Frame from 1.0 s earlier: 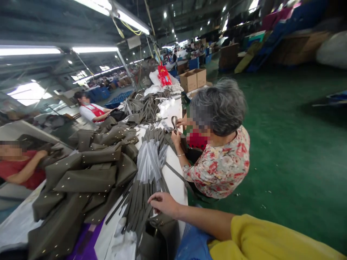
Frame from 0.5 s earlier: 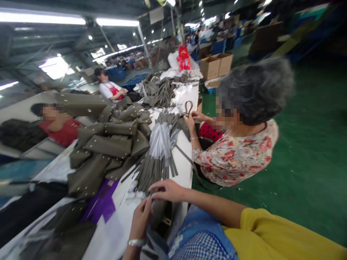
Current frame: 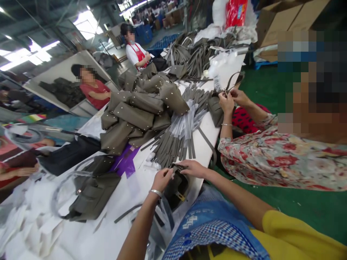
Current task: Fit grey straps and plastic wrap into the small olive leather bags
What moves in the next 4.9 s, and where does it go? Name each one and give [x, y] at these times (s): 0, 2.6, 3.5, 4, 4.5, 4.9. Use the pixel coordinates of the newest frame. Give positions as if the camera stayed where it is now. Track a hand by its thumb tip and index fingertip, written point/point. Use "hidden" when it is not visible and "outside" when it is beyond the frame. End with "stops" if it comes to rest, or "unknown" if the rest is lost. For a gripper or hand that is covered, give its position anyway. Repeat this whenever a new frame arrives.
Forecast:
small olive leather bag: [176, 189] hidden hidden [176, 171] [174, 180] [173, 188]
right hand: [180, 173]/[175, 165] [208, 97]/[201, 96] [205, 121]/[203, 119] [190, 161]/[194, 162] [200, 126]/[194, 123] [186, 178]/[186, 179]

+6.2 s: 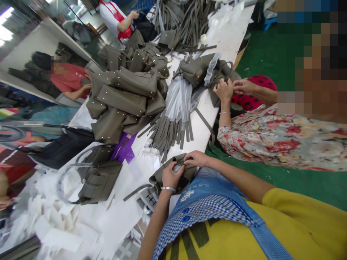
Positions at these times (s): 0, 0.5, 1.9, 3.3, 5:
small olive leather bag: [175, 173] [174, 175] [170, 180] [166, 180] hidden
left hand: [183, 167]/[179, 164] [180, 169]/[178, 165] [179, 174]/[177, 171] [179, 170]/[175, 167] unknown
right hand: [185, 163]/[186, 164] [184, 165]/[185, 166] [174, 151]/[175, 154] [183, 166]/[184, 168] unknown

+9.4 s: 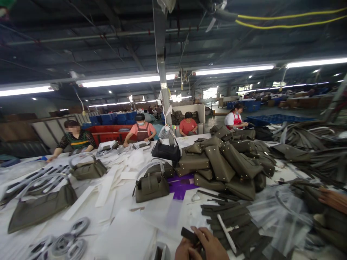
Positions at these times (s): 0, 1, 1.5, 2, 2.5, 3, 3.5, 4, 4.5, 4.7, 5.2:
grey strap with plastic wrap: [190, 235] outside [249, 257] outside outside outside [249, 257] outside outside outside outside
left hand: [199, 245]/[203, 237] [207, 249]/[207, 239] [212, 257]/[210, 238] [207, 253]/[206, 248] [209, 256]/[207, 248] [209, 257]/[207, 248] [211, 258]/[212, 248] [210, 254]/[212, 245] [210, 254]/[208, 238] [210, 254]/[211, 242] outside/[203, 249]
right hand: [195, 248]/[191, 229] [246, 189]/[235, 187] [215, 241]/[211, 238] [217, 234]/[215, 238] [220, 234]/[219, 238] [221, 235]/[220, 239] [222, 231]/[218, 235] [216, 239]/[214, 242] [216, 244]/[214, 244] [213, 251]/[209, 248] [233, 215]/[229, 207]

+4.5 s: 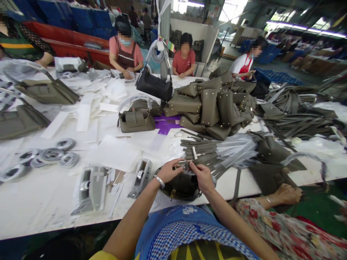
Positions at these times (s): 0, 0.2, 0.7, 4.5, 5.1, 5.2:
small olive leather bag: [182, 186] [181, 185] [181, 187] [173, 172] [179, 187] [182, 188]
grey strap with plastic wrap: [209, 176] [209, 176] [202, 176] [177, 160] [186, 179] [190, 182]
left hand: [184, 168]/[185, 160] [184, 168]/[186, 162] [180, 174]/[179, 165] [174, 174]/[174, 166] [171, 175]/[171, 168] [173, 175]/[173, 168]
right hand: [191, 164]/[188, 164] [187, 167]/[184, 165] [215, 150]/[212, 144] [179, 161]/[176, 164] [180, 160]/[183, 166] [185, 158]/[187, 165]

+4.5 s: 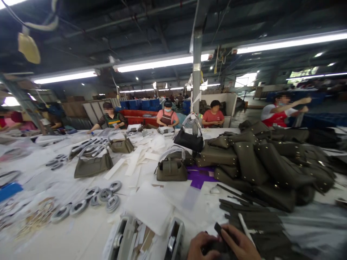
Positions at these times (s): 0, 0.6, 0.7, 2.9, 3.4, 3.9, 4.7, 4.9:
small olive leather bag: [217, 252] outside outside outside outside outside outside outside
grey strap with plastic wrap: [220, 230] outside outside hidden hidden [191, 259] [250, 254] [251, 245]
right hand: [223, 231]/[220, 237] [225, 230]/[230, 245] [230, 230]/[236, 244] outside/[221, 259] outside [222, 257]/[220, 255] outside/[246, 255] [267, 216]/[254, 214]

